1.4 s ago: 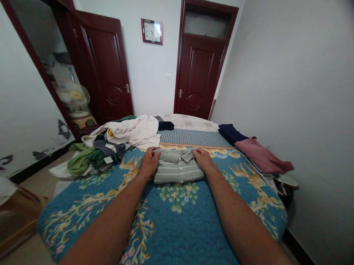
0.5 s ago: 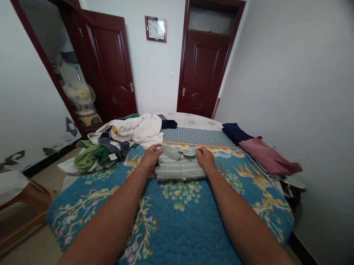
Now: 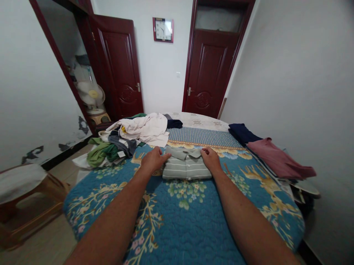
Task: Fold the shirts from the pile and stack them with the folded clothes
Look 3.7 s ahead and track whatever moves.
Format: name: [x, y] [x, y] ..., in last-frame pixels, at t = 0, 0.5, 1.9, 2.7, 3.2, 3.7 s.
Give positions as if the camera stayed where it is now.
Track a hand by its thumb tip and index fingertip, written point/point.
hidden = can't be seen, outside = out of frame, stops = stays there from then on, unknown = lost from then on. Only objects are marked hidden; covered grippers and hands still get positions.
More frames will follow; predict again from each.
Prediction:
left hand: [170, 154]/[161, 156] [168, 154]/[164, 151] [181, 161]/[176, 152] [157, 152]/[158, 152] [175, 156]/[172, 159] [175, 157]/[174, 150]
right hand: [202, 150]/[201, 151] [203, 150]/[201, 150] [189, 160]/[196, 151] [210, 154]/[207, 154] [202, 159]/[202, 162] [204, 159]/[201, 157]

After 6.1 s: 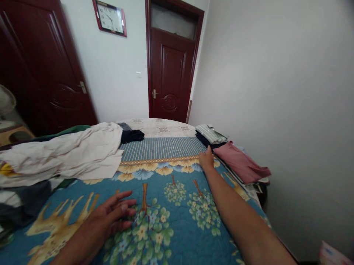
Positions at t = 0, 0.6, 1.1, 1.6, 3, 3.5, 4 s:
white T-shirt with yellow print: [69, 153] [69, 153] [69, 153] hidden [131, 188] [144, 195] [129, 213]
left hand: [133, 200]/[133, 191] [87, 190]/[81, 183] [93, 179]/[89, 169] unknown

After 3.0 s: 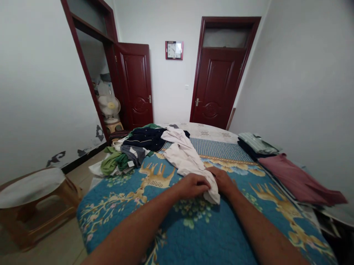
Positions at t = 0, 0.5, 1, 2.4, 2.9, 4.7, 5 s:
white T-shirt with yellow print: [188, 161] [194, 169] [189, 171] [173, 174] [175, 173] [191, 177] [186, 166]
left hand: [208, 190]/[212, 192] [186, 179]/[188, 177] [177, 184]/[178, 184] unknown
right hand: [207, 176]/[203, 174] [211, 170]/[207, 165] [212, 168]/[210, 164] [202, 200]/[195, 203] [203, 183]/[198, 183] [252, 168]/[253, 166] [239, 169]/[243, 162]

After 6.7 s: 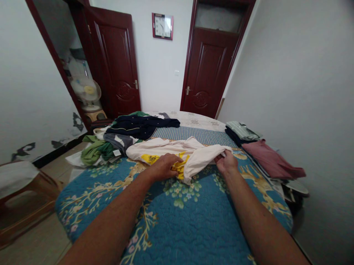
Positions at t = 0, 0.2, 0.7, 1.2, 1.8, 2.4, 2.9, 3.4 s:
white T-shirt with yellow print: [180, 155] [181, 154] [180, 153] [179, 154] [177, 154] [179, 152] [169, 155] [165, 155]
left hand: [176, 174]/[183, 163] [170, 160]/[175, 158] [160, 149]/[159, 144] [154, 147]/[157, 145] [184, 181]/[184, 183] [171, 147]/[171, 147] [134, 135]/[138, 136] [127, 135]/[124, 136]
right hand: [222, 148]/[223, 148] [227, 148]/[229, 148] [212, 155]/[211, 143] [193, 165]/[192, 164] [208, 149]/[212, 151] [182, 173]/[178, 166] [209, 153]/[205, 145] [216, 157]/[214, 145]

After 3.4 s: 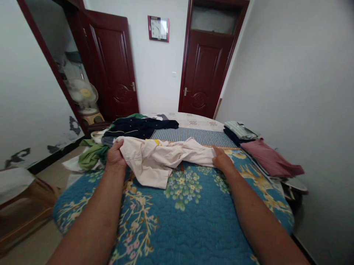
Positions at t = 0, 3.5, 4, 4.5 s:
white T-shirt with yellow print: [165, 157] [169, 157] [176, 157] [171, 154]
right hand: [216, 157]/[213, 145] [237, 154]/[237, 155] [232, 154]/[235, 153] [242, 147]/[245, 151]

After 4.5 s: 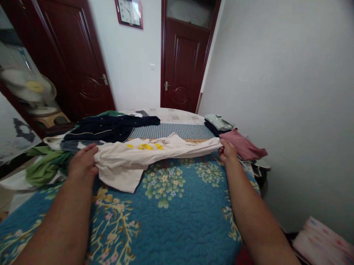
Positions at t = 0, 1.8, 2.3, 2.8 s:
white T-shirt with yellow print: [151, 153] [154, 150] [153, 150] [158, 151]
left hand: [101, 149]/[97, 145] [104, 150]/[101, 143] [101, 150]/[97, 144] [104, 149]/[98, 137]
right hand: [219, 138]/[222, 142] [226, 136]/[230, 141] [224, 137]/[225, 139] [225, 138]/[227, 136]

